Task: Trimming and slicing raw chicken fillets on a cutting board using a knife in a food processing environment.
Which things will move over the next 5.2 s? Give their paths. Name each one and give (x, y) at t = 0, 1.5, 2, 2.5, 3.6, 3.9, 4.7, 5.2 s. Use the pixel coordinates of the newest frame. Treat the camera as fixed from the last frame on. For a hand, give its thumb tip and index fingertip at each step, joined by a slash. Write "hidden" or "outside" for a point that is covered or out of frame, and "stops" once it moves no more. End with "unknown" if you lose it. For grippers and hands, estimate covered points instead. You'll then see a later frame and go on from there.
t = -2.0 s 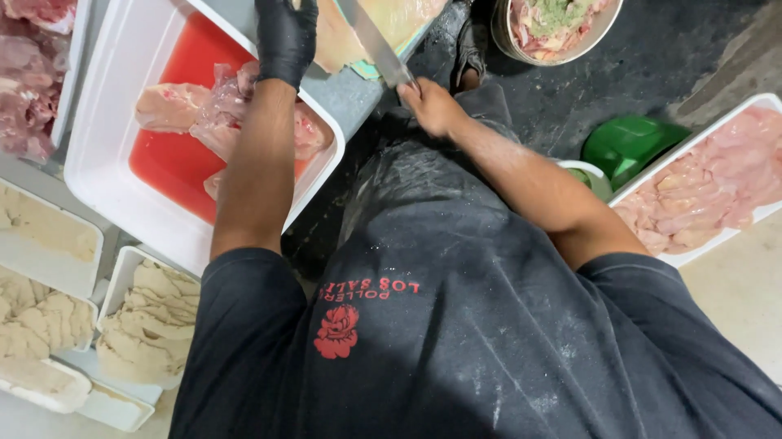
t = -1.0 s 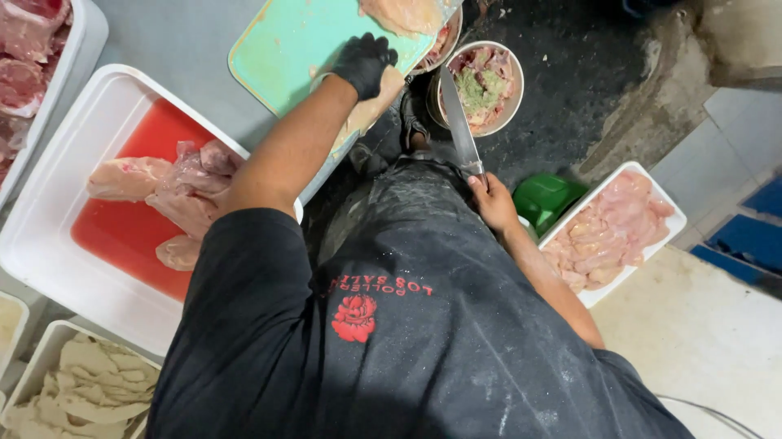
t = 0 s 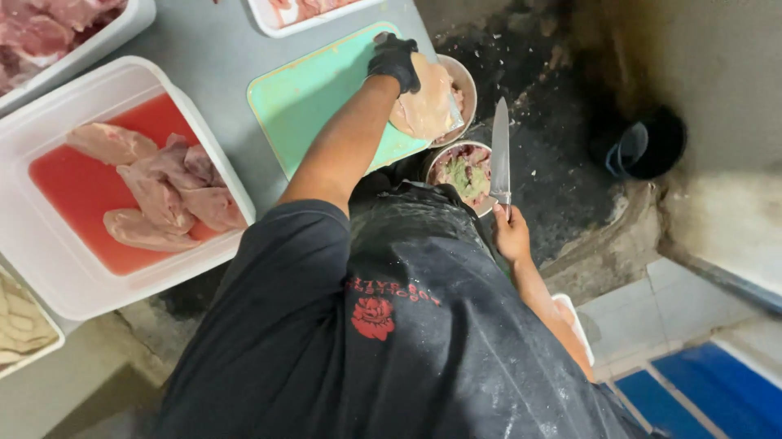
large kitchen knife: (501, 159) (442, 137) (436, 119) (452, 107) (385, 126) (396, 122) (380, 129) (393, 125)
plump chicken breast: (215, 207) (215, 207) (215, 207) (215, 207) (230, 207) (222, 206) (211, 180) (261, 140)
left hand: (419, 91)/(415, 48) outside outside (221, 211)/(159, 188) (234, 217)/(225, 199) (240, 226)/(210, 208) (234, 199)/(202, 186) (241, 155)/(222, 130)
right hand: (493, 206)/(494, 218) (475, 167)/(476, 142) (476, 131)/(484, 119) (482, 102)/(495, 101) (397, 101)/(420, 114) (408, 101)/(435, 105) (399, 118)/(424, 115) (408, 107)/(437, 118)

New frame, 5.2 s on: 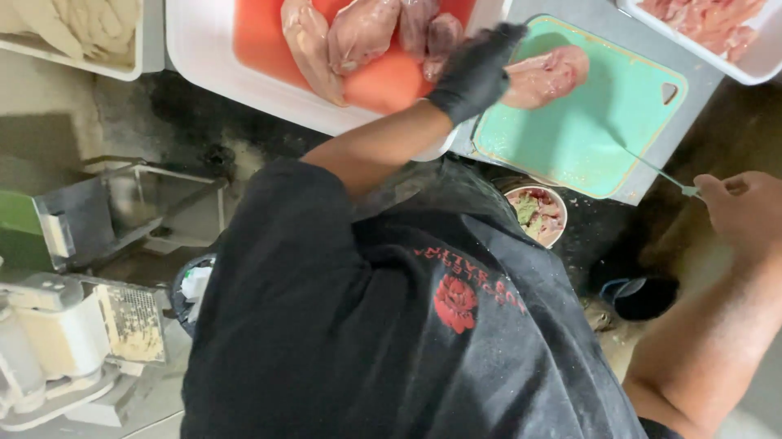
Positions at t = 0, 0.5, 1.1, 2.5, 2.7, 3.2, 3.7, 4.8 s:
large kitchen knife: (660, 172) (656, 160) (662, 166) (587, 193) (581, 192) (575, 176) (571, 168) (558, 132)
plump chicken breast: (544, 77) (533, 62) stops
long chicken breast: (312, 49) (316, 37) (303, 28) (560, 92) (555, 102) (553, 103) (554, 125) (587, 111)
left hand: (496, 66)/(517, 31) (312, 25)/outside outside (526, 107)/(559, 64) (525, 100)/(557, 73) (546, 81)/(550, 67) (564, 96)/(550, 110) (588, 103)/(568, 110)
right hand: (703, 175)/(714, 204) (698, 153)/(718, 174) (701, 156)/(721, 177) (558, 254)/(573, 257) (556, 253)/(573, 255) (551, 240)/(574, 238) (554, 219)/(559, 224) (537, 190)/(543, 194)

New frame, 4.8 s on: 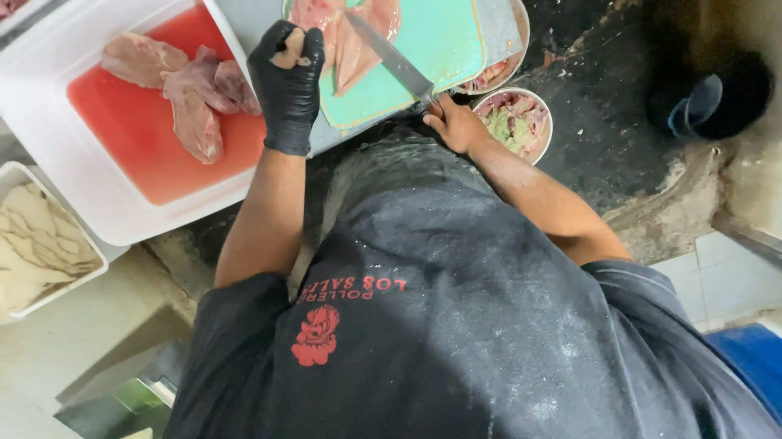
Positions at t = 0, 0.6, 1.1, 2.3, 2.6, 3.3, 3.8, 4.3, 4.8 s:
large kitchen knife: (396, 61) (487, 70) (461, 74) (444, 105) (444, 119) (450, 147) (451, 102) (444, 112) (442, 94)
small chicken tender strip: (291, 49) (435, 26) (432, 36) (429, 53) (429, 66) (418, 50) stops
left hand: (318, 40)/(300, 62) (423, 71)/(435, 17) (433, 46)/(425, 17) (432, 49)/(429, 28) (431, 47)/(430, 26) (422, 26)/(425, 30) (411, 44)/(423, 24) (412, 36)/(423, 24) (409, 35)/(420, 20)
right hand: (426, 118)/(440, 115) (487, 125)/(484, 127) (467, 119)/(468, 139) (450, 143)/(455, 163) (454, 158)/(457, 178) (459, 188)/(467, 204) (455, 149)/(459, 167) (453, 158)/(453, 175) (448, 137)/(445, 148)

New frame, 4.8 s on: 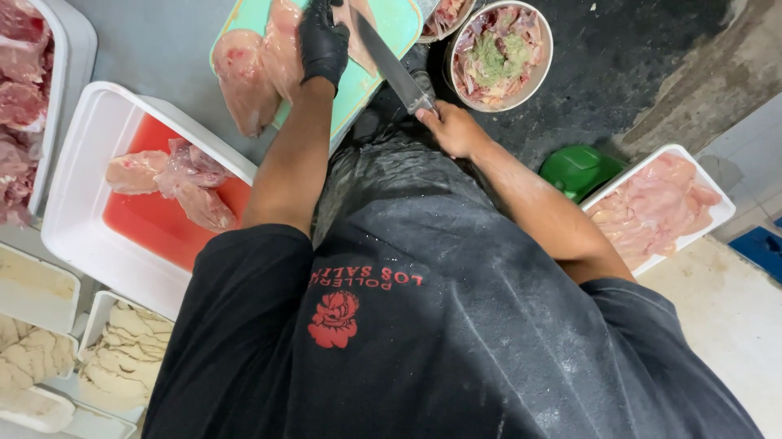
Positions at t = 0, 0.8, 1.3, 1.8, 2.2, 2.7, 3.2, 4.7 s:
large kitchen knife: (393, 69) (453, 52) (453, 53) (428, 64) (392, 64) (407, 69) (405, 80) (347, 113)
long chicken breast: (282, 49) (261, 29) (318, 49) (309, 72) (322, 61) (338, 59) (351, 63) (353, 71)
small chicken tender strip: (357, 34) outside outside hidden hidden hidden hidden hidden
left hand: (339, 24)/(341, 4) outside (355, 53)/(328, 9) (346, 122)/(333, 74) (350, 78)/(343, 39) (365, 82)/(360, 37) (367, 85)/(371, 44) (366, 86)/(374, 54)
right hand: (418, 111)/(423, 120) (472, 110)/(482, 128) (470, 111)/(483, 120) (438, 136)/(445, 138) (421, 110)/(430, 135) (438, 105)/(451, 130) (431, 106)/(449, 132) (363, 130)/(379, 150)

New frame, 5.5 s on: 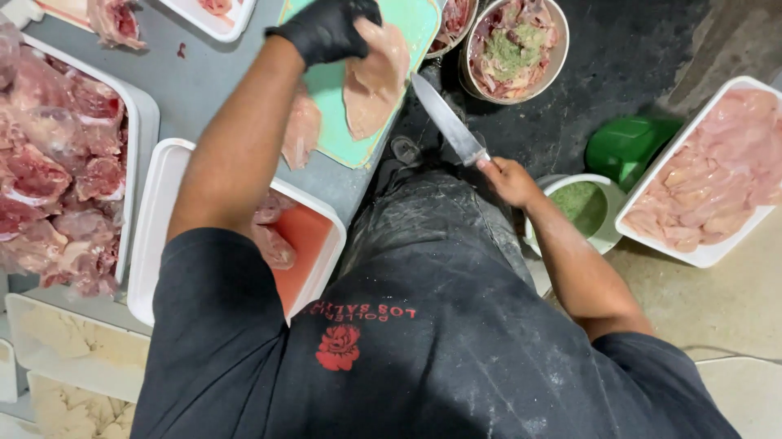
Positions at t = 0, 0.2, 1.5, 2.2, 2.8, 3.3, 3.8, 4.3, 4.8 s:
large kitchen knife: (450, 122) (445, 87) (421, 79) (417, 106) (400, 118) (397, 176) (448, 136) (371, 114) (436, 83)
long chicken breast: (367, 98) (367, 98) (400, 48) (403, 56) (396, 67) (388, 74) (380, 81) stops
right hand: (479, 160)/(489, 179) (474, 129)/(484, 151) (439, 93)/(458, 113) (436, 113)/(455, 130) (409, 125)/(426, 141) (437, 185)/(455, 196) (478, 172)/(494, 189) (415, 141)/(431, 156) (462, 127)/(471, 148)

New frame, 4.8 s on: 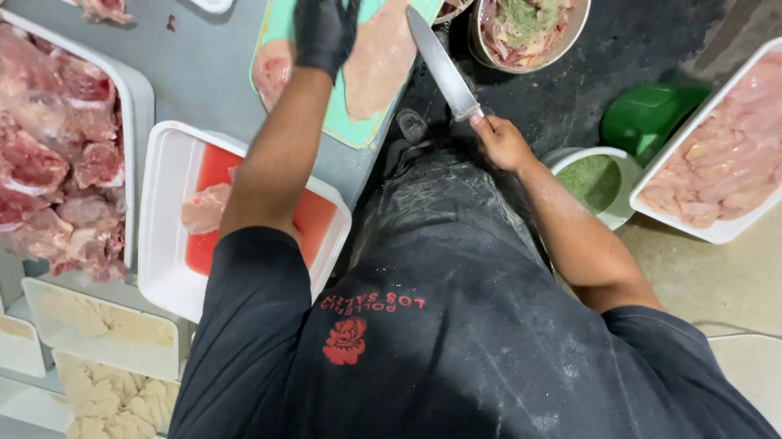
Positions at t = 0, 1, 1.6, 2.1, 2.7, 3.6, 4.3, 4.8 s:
large kitchen knife: (445, 69) (442, 54) (438, 46) (429, 51) (426, 75) (413, 102) (398, 125) (419, 150)
long chicken breast: (379, 61) (400, 45) (405, 48) (410, 37) (404, 45) (409, 47) (403, 82) (400, 102)
left hand: (385, 39)/outside (403, 79)/(404, 32) (405, 79)/(406, 34) (402, 79)/(408, 37) (406, 74)/(409, 36) (408, 78)/(409, 39) unknown
right hand: (473, 116)/(482, 138) (469, 90)/(483, 113) (466, 77)/(486, 98) (449, 75)/(466, 92) (443, 86)/(464, 105) (424, 111)/(444, 128) (413, 133)/(427, 148) (455, 166)/(466, 178)

